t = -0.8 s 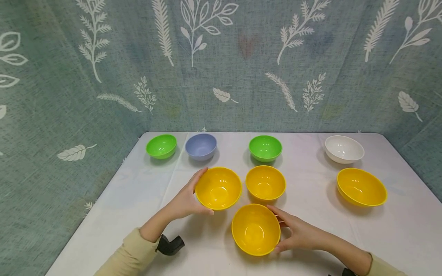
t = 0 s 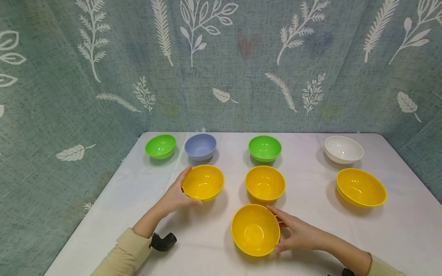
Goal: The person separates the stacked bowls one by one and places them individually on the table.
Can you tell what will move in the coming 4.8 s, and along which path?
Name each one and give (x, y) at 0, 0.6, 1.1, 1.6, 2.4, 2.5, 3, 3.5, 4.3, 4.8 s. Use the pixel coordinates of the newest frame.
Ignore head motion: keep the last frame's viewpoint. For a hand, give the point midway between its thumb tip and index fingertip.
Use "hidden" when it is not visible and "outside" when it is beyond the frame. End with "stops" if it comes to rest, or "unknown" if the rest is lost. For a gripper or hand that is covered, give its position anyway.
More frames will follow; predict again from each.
yellow plastic bowl: (203, 184) (197, 183) (195, 183) stops
left hand: (189, 182) (183, 181) (180, 181) (178, 183) (176, 181) (176, 180) (180, 178) (203, 192) (236, 226) (239, 227)

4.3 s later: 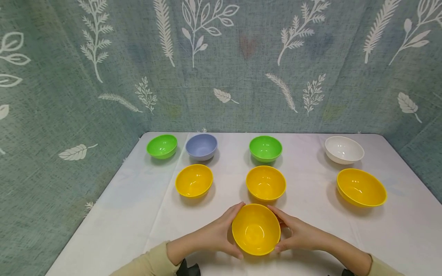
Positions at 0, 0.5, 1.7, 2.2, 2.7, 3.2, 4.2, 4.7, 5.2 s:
yellow plastic bowl: (256, 229) (256, 229) (245, 223) (230, 216) (209, 198) (186, 184) (154, 170) (149, 173) (150, 177)
left hand: (236, 225) (240, 226) (230, 220) (215, 212) (194, 196) (172, 183) (140, 170) (135, 173) (136, 177)

